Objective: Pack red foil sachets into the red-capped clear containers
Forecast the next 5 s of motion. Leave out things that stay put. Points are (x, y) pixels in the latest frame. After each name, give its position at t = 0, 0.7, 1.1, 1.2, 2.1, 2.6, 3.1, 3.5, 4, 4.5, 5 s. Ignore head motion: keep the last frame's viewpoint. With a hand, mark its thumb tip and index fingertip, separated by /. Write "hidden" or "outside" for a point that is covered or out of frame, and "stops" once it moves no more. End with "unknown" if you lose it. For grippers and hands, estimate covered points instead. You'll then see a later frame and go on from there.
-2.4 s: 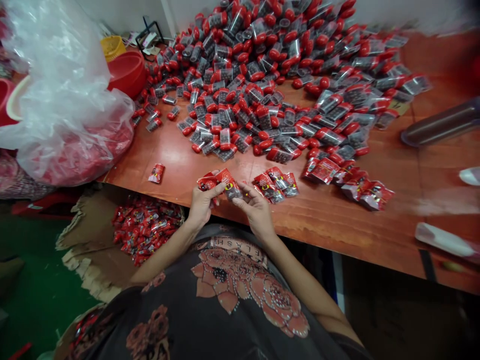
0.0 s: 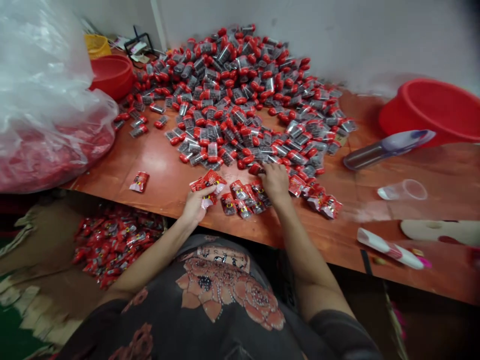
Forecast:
stack of red foil sachets: (208, 185) (206, 187) (206, 187) (205, 187) (205, 192) (206, 191) (204, 188) (207, 192) (208, 194) stops
red-capped clear container: (259, 169) (234, 187) (232, 190) (229, 191) (226, 194) (226, 195) (227, 194) (225, 189) (228, 189) stops
left hand: (217, 186)/(213, 182) (217, 184)/(213, 182) (219, 186)/(214, 182) (219, 185)/(213, 181) (229, 196)/(222, 189) (229, 196)/(224, 192) (230, 195)/(224, 191) (230, 195)/(225, 191) (229, 195)/(223, 191) (225, 194)/(221, 191) (225, 198)/(220, 193)
right hand: (260, 171)/(258, 165) (233, 195)/(235, 187) (230, 197)/(231, 189) (229, 198)/(229, 189) (231, 203)/(233, 187) (229, 205)/(230, 193) (227, 206)/(232, 185) (228, 205)/(232, 188) (231, 203)/(235, 186) stops

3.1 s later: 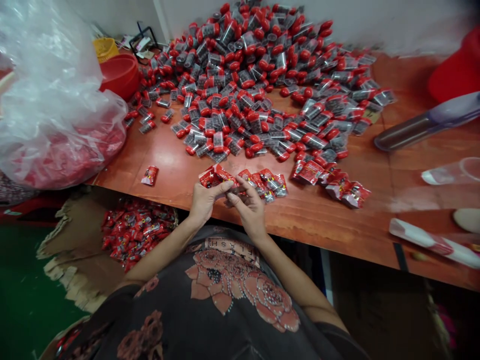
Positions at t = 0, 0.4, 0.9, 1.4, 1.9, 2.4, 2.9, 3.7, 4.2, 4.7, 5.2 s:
stack of red foil sachets: (208, 178) (210, 181) (211, 183) (209, 185) (211, 187) (218, 199) (199, 175) (205, 180) (199, 178) (203, 183) (202, 182)
left hand: (234, 183)/(228, 180) (234, 183)/(229, 180) (233, 183)/(227, 180) (229, 183)/(225, 180) (230, 187)/(224, 183) (232, 190)/(229, 190) (225, 178)/(213, 180) (228, 181)/(222, 182) (222, 177)/(214, 177) (227, 186)/(219, 181) (228, 186)/(219, 177)
right hand: (231, 195)/(236, 174) (232, 194)/(237, 177) (236, 193)/(240, 174) (235, 192)/(239, 173) (237, 190)/(240, 172) (241, 187)/(234, 178) (235, 191)/(227, 184) (230, 199)/(229, 190) (231, 198)/(234, 185) (231, 199)/(232, 190) (231, 202)/(233, 191)

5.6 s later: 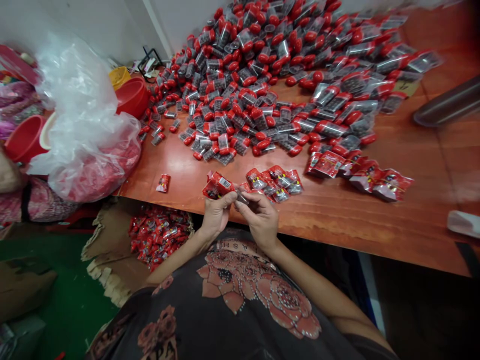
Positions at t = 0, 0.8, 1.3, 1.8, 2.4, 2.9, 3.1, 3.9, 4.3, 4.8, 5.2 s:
stack of red foil sachets: (211, 189) (208, 187) (209, 188) (211, 189) (209, 193) (212, 197) (211, 195) (214, 200) (210, 193) (220, 196) (213, 201)
red-capped clear container: (230, 189) (230, 186) (230, 184) (232, 185) (229, 188) (230, 192) (230, 190) (232, 191) (231, 192) (242, 195) hidden
bunch of foil-wrapped containers: (274, 183) (274, 183) (274, 183) (274, 183) (274, 183) (274, 183) (274, 183) (274, 183) (274, 183) (267, 185) (232, 197)
left hand: (236, 192)/(229, 185) (234, 194)/(227, 186) (235, 193)/(228, 186) (234, 192)/(228, 185) (230, 193)/(226, 189) (232, 194)/(229, 191) (227, 191)/(225, 190) (236, 200)/(229, 197) (229, 192)/(224, 190) (230, 195)/(228, 191) (222, 200)/(220, 192)
right hand: (238, 204)/(240, 193) (238, 201)/(238, 190) (238, 199)/(239, 189) (236, 202)/(238, 185) (237, 202)/(237, 188) (238, 201)/(239, 192) (239, 198)/(240, 192) (236, 201)/(237, 186) (238, 199)/(239, 191) (257, 196)/(268, 170) (231, 212)/(227, 192)

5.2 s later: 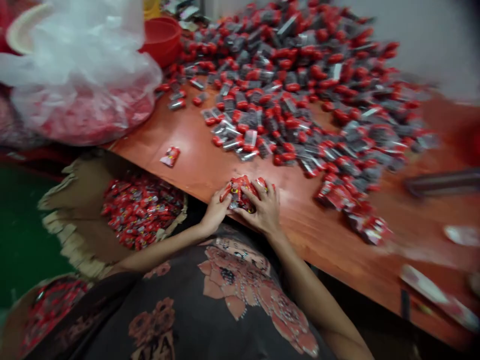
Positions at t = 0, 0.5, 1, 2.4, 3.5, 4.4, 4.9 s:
stack of red foil sachets: (224, 192) (105, 212) (214, 177) (251, 165) (263, 160) stops
bunch of foil-wrapped containers: (245, 194) (120, 210) hidden hidden hidden hidden hidden
red-capped clear container: hidden hidden hidden (300, 156) (288, 181) (291, 186) (283, 184)
left hand: (234, 194)/(234, 185) (118, 201)/(114, 199) (230, 178)/(227, 176) (260, 158)/(258, 156) (284, 165)/(273, 163) (287, 172)/(276, 168) (285, 174)/(275, 168)
right hand: (237, 209)/(241, 188) (146, 208)/(134, 202) (228, 184)/(233, 177) (303, 158)/(301, 151) (288, 184)/(290, 167) (290, 186)/(290, 173) (278, 187)/(282, 174)

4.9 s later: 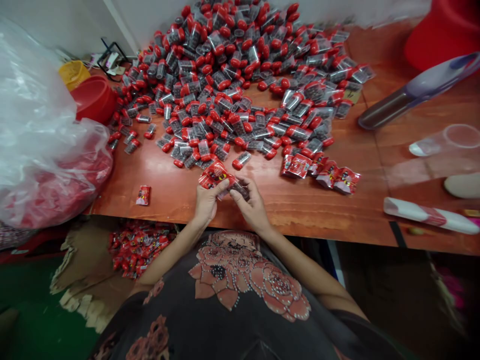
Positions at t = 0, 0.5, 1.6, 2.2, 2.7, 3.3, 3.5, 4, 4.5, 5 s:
stack of red foil sachets: (210, 177) (206, 175) (205, 177) (209, 182) (210, 184) (211, 185) (215, 187) (210, 189) (210, 190) (214, 188)
red-capped clear container: (238, 186) (234, 187) (233, 188) (232, 184) (231, 181) (233, 194) (234, 193) (235, 189) (227, 193) (226, 191)
left hand: (230, 181)/(223, 177) (221, 177)/(216, 174) (224, 179)/(215, 176) (231, 185)/(223, 180) (231, 185)/(225, 181) (235, 192)/(226, 182) (239, 196)/(230, 185) (231, 191)/(225, 184) (231, 191)/(225, 189) (233, 194)/(228, 185)
right hand: (234, 191)/(234, 177) (234, 195)/(230, 176) (235, 197)/(233, 179) (237, 196)/(237, 181) (236, 194)/(239, 179) (231, 204)/(234, 191) (233, 203)/(238, 187) (239, 198)/(241, 183) (232, 202)/(237, 192) (231, 204)/(237, 193)

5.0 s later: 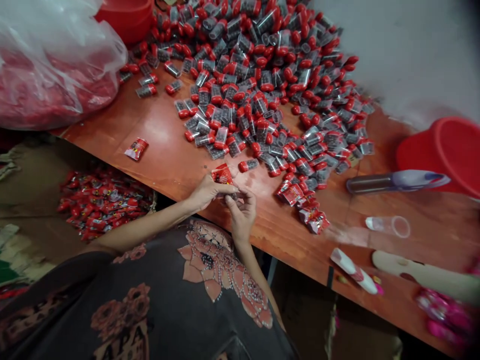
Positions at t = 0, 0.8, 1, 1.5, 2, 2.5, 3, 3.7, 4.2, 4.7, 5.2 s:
stack of red foil sachets: (220, 175) (217, 177) (218, 177) (209, 179) (213, 170) (205, 169) (209, 170) (214, 165) (216, 168) (213, 167) (220, 172)
red-capped clear container: (229, 183) (250, 187) (253, 191) (233, 176) (245, 182) (257, 189) stops
red-capped clear container: (248, 165) (248, 165) (248, 165) (248, 165) (247, 165) (234, 176) (233, 178) (229, 183) (232, 184) (230, 178) (233, 180)
left hand: (237, 189)/(234, 179) (230, 179)/(229, 173) (229, 181)/(229, 171) (222, 183)/(222, 177) (225, 172)/(219, 170) (213, 161)/(209, 159) (220, 164)/(216, 162) (231, 174)/(223, 168) (234, 178)/(228, 169) (235, 177)/(229, 171) (241, 184)/(233, 177)
right hand: (229, 197)/(237, 190) (252, 195)/(255, 194) (257, 196)/(261, 192) (240, 183)/(244, 174) (248, 170)/(242, 163) (230, 179)/(233, 168) (230, 183)/(234, 172) (226, 187)/(229, 173) (231, 188)/(234, 175) (231, 190)/(235, 182) (232, 191)/(238, 182)

